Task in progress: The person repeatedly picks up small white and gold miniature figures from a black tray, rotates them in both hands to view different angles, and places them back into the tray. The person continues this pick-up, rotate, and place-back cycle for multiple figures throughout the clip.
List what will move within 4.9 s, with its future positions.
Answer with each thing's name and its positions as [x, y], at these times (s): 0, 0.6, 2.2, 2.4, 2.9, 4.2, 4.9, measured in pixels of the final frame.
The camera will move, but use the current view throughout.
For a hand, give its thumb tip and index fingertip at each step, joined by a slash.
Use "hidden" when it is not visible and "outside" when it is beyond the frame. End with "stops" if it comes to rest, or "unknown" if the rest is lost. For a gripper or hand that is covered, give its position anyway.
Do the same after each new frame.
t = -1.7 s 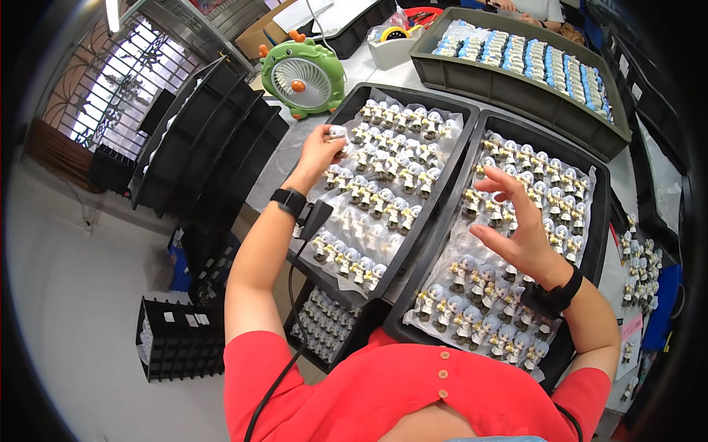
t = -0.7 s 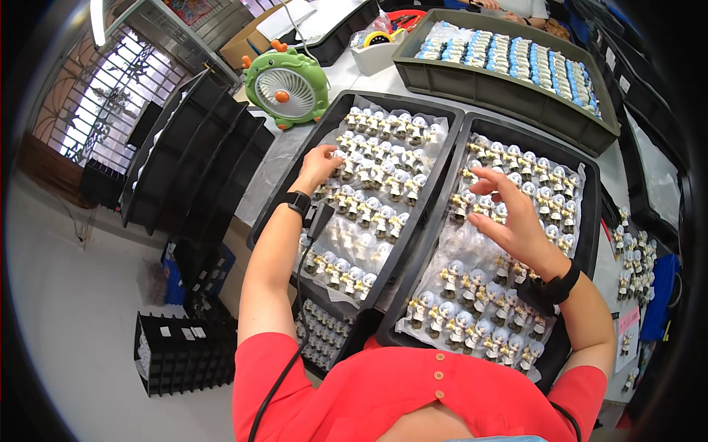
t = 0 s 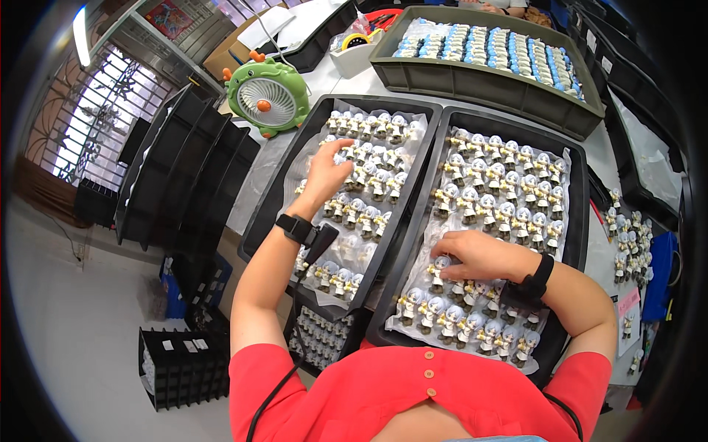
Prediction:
white and gold miniature figure: [439, 272] [453, 226] [449, 216] [450, 217] [450, 220] [449, 204] [452, 206]
left hand: [349, 167]/[352, 142] [449, 238]/[457, 204] [438, 220]/[440, 192] [437, 220]/[440, 193] [439, 223]/[442, 196] [441, 231]/[436, 186] [446, 237]/[439, 183]
right hand: [444, 275]/[437, 254] [456, 241]/[447, 212] [451, 229]/[442, 198] [452, 232]/[440, 199] [451, 235]/[442, 206] [457, 217]/[447, 172] [460, 215]/[448, 180]

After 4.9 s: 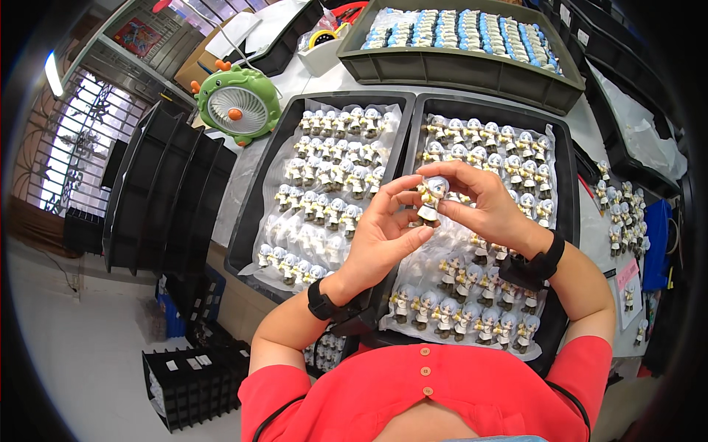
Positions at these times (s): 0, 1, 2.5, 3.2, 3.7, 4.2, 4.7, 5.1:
white and gold miniature figure: [431, 199] [432, 198] [423, 184] [428, 203] [428, 204] [425, 205] [424, 197] [433, 195]
left hand: [430, 231]/[417, 175] [431, 234]/[419, 176] [392, 195]/[399, 173] [391, 195]/[410, 187] [395, 196]/[413, 190] [399, 199]/[413, 189] [388, 192]/[406, 182] [402, 201]/[417, 189]
right hand: [442, 205]/[426, 171] [446, 201]/[426, 167] [440, 193]/[428, 164] [443, 182]/[428, 187] [443, 180]/[428, 192] [429, 208]/[423, 209] [432, 203]/[424, 199] [448, 168]/[439, 200]

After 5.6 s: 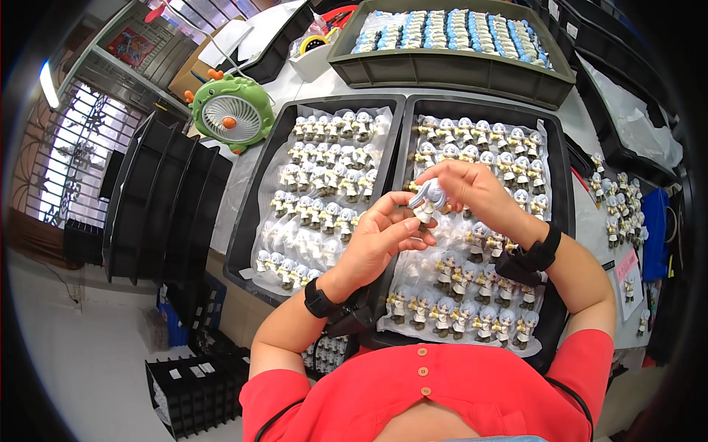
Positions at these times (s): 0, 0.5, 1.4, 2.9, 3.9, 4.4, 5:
white and gold miniature figure: [427, 202] [423, 203] [302, 235] [279, 185] [278, 168] stops
left hand: [412, 219]/[417, 197] [408, 214]/[413, 197] [329, 229]/[330, 205] [295, 182]/[287, 175] [280, 167]/[277, 164] [283, 176]/[280, 176] [286, 176]/[279, 173]
right hand: [436, 183]/[422, 186] [426, 212]/[418, 186] [447, 199]/[427, 174] [444, 200]/[430, 182] [440, 206]/[427, 189] [437, 212]/[425, 197] [437, 216]/[424, 200]

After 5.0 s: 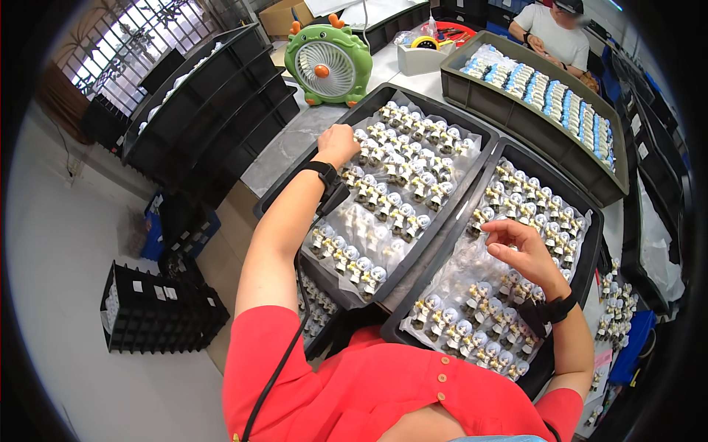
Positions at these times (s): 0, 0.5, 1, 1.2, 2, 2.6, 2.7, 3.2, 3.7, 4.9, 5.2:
left hand: [353, 147]/[345, 141] [351, 146]/[343, 135] [359, 165]/[377, 136] [360, 167]/[387, 135] [437, 189]/[452, 156] [481, 220]/[485, 196] [483, 231]/[485, 198] [478, 228]/[483, 199] [477, 226]/[480, 206] [475, 226]/[495, 215] [476, 224]/[497, 214]
right hand: [492, 248]/[484, 230] [504, 229]/[499, 214] [503, 225]/[499, 213] [503, 225]/[499, 214] [496, 239]/[501, 208] [486, 253]/[515, 188] [483, 256]/[514, 190] [478, 258]/[512, 190] [477, 257]/[508, 189] [472, 270]/[501, 193] [470, 270]/[501, 190]

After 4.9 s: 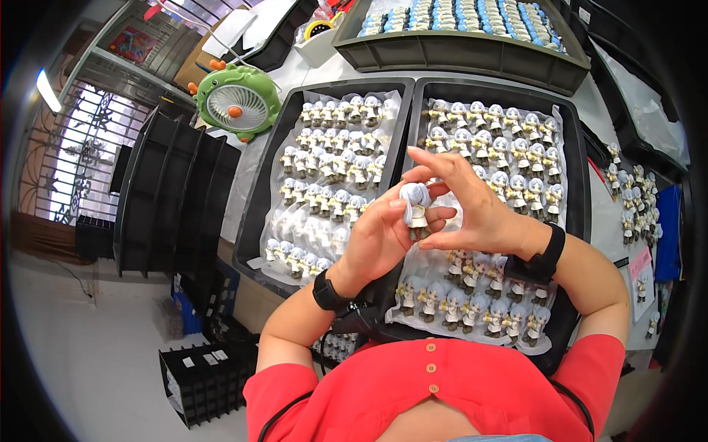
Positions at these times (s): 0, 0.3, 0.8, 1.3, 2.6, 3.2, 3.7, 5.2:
white and gold miniature figure: [416, 209] [414, 208] [416, 204] [344, 201] hidden [266, 221] stops
white and gold miniature figure: [457, 262] [457, 262] [457, 262] [457, 262] [457, 262] [456, 255] [437, 203] [424, 190]
left hand: [402, 198]/[432, 170] [401, 197]/[433, 169] [405, 197]/[433, 168] [357, 210]/[358, 175] [269, 217]/[273, 198] [399, 227]/[409, 190] [419, 180]/[431, 165] [408, 177]/[421, 158]
right hand: [430, 240]/[413, 149] [428, 241]/[414, 146] [432, 233]/[412, 151] [442, 214]/[421, 159] [443, 215]/[426, 188] [462, 265]/[452, 239] [450, 225]/[418, 157] [436, 222]/[422, 137]

